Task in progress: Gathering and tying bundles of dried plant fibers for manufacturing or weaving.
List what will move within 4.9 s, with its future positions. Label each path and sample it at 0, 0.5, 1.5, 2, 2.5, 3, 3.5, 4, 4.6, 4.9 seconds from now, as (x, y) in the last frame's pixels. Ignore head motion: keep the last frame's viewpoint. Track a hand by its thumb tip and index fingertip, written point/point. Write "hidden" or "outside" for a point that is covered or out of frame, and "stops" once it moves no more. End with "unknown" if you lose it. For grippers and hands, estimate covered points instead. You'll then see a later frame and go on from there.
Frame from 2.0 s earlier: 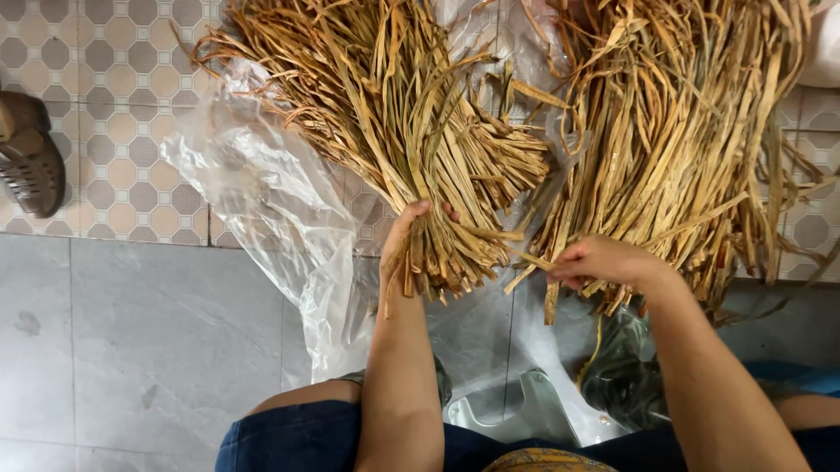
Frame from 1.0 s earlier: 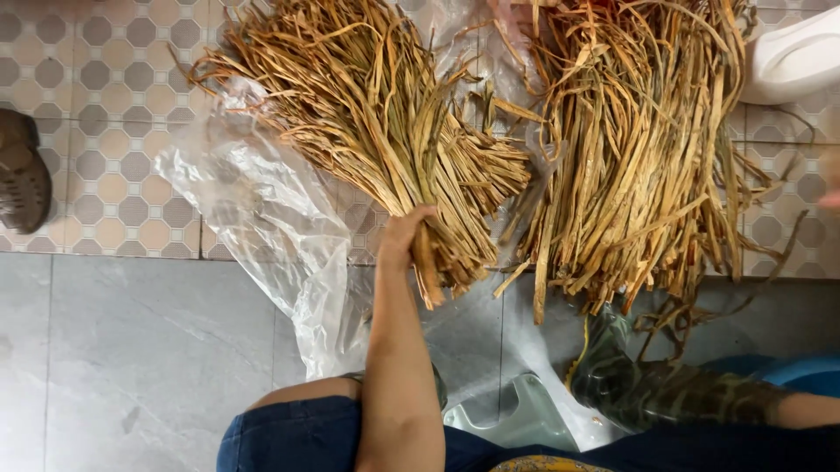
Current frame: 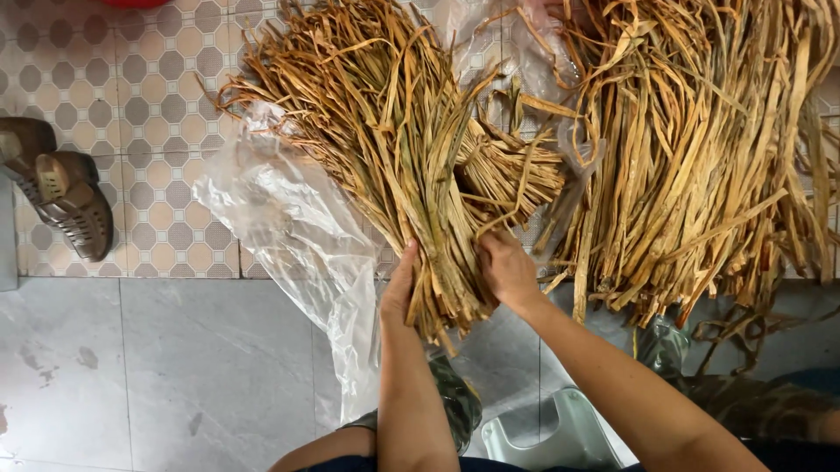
bundle of dried plant fibers: (400, 164) (390, 182) (391, 180) (384, 186) (387, 190) (401, 192) (400, 204) stops
left hand: (411, 241)/(435, 254) (396, 258)/(412, 247) (378, 254)/(385, 251) (375, 257)/(416, 248) (374, 255)/(418, 243) (373, 271)/(414, 244) (408, 260)/(435, 250) (411, 263)/(428, 251) (398, 272)/(420, 261) (387, 279)/(393, 280)
right hand: (477, 244)/(478, 247) (456, 253)/(450, 249) (465, 243)/(463, 234) (440, 245)/(437, 244) (453, 231)/(448, 232) (462, 243)/(460, 249) (468, 270)/(468, 267) (461, 233)/(462, 234) (476, 226)/(484, 226) (485, 216)/(481, 215)

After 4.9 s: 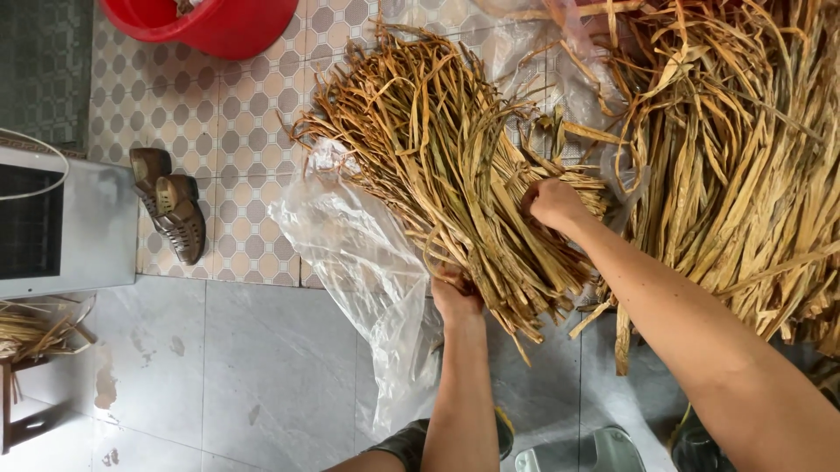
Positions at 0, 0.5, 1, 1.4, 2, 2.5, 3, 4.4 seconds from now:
bundle of dried plant fibers: (453, 190) (444, 179) (454, 158) (439, 155) (442, 170) (430, 171) (428, 170) (438, 163)
flat dried fiber strip: (453, 273) (409, 258) (486, 186) (522, 207) (532, 217) (526, 221) (507, 211) (513, 221)
left hand: (440, 264)/(445, 266) (425, 242)/(428, 236) (491, 196)/(482, 196) (521, 214)/(507, 166) (510, 242)/(527, 219) (521, 241)/(518, 236) (519, 240)/(519, 232) (510, 245)/(510, 241)
right hand: (543, 205)/(538, 204) (535, 185)/(519, 188) (506, 201)/(498, 192) (528, 198)/(519, 200) (548, 206)/(537, 204) (547, 208)/(534, 205) (522, 224)/(511, 204) (517, 210)/(527, 207)

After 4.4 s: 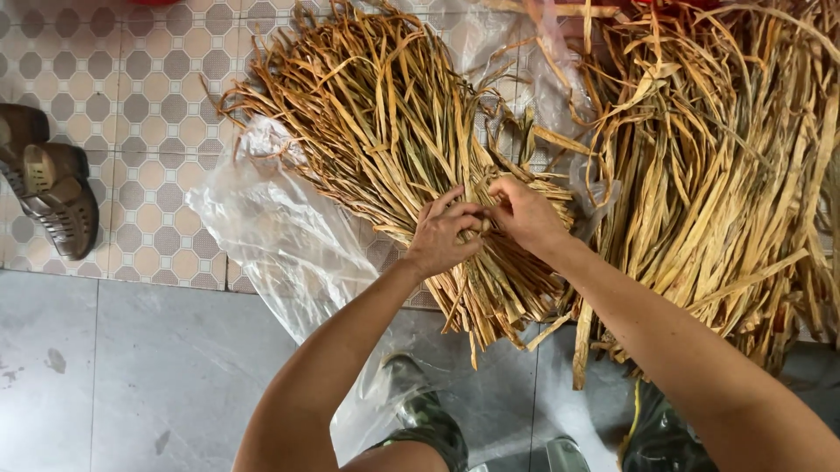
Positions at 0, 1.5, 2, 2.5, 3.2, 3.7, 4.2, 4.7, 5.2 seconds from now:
bundle of dried plant fibers: (413, 157) (410, 162) (408, 163) (399, 159) (278, 135) (289, 230) (345, 228) (367, 236) (367, 236)
bundle of dried plant fibers: hidden hidden hidden hidden (293, 214) (293, 214) (415, 203) (428, 210) (428, 210)
clear plastic sheet: (282, 249) (282, 249) (282, 249) (282, 249) (268, 323) (415, 371) stops
flat dried fiber strip: (483, 220) (466, 226) (465, 239) (432, 235) (322, 224) (344, 294) (392, 299) (431, 314) (431, 314)
left hand: (478, 243)/(479, 239) (468, 255)/(458, 230) (465, 251)/(460, 241) (457, 253)/(446, 250) (222, 331)/(229, 319) (356, 312)/(335, 308) (416, 311)/(375, 296) (401, 322)/(373, 300) (584, 293)/(572, 257)
right hand: (488, 210)/(497, 207) (470, 240)/(472, 234) (468, 242)/(469, 245) (449, 295)/(480, 215) (422, 250)/(399, 141) (401, 304)/(396, 267) (457, 285)/(456, 237) (642, 268)/(625, 240) (702, 281)/(742, 251)

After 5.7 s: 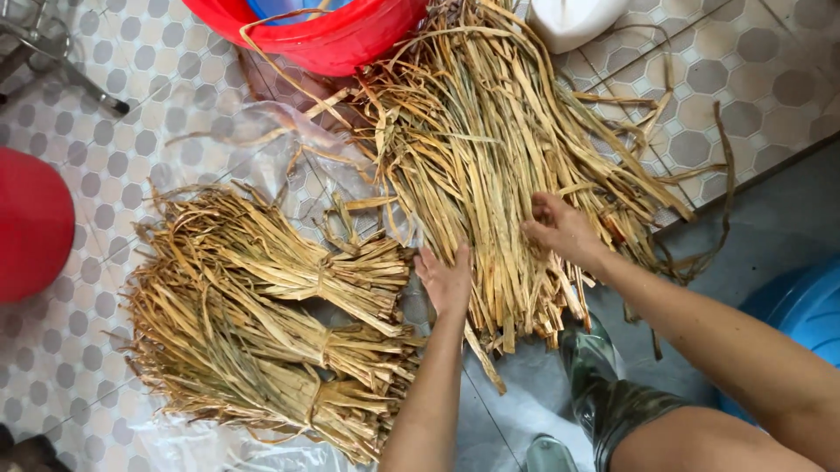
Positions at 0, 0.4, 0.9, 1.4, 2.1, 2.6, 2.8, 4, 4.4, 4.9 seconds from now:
bunch of long dried plant fibers: (488, 210) (484, 208) (443, 204) (419, 239) (375, 182) (393, 174) (401, 162) (386, 231) (377, 236) (367, 235)
left hand: (464, 244)/(417, 243) (428, 238)/(426, 236) (460, 244)/(415, 241) (443, 262)/(446, 268) (451, 266)/(430, 233) (487, 241)/(473, 211) (483, 234)/(469, 214) (432, 251)/(439, 249) (409, 257)/(419, 252) (399, 255)/(407, 254)
right hand: (521, 228)/(529, 200) (497, 239)/(507, 223) (465, 276)/(456, 256) (463, 287)/(455, 263) (430, 264)/(400, 196) (458, 238)/(441, 181) (460, 228)/(444, 175) (513, 287)/(519, 285) (505, 295)/(508, 294) (555, 308)/(560, 318)

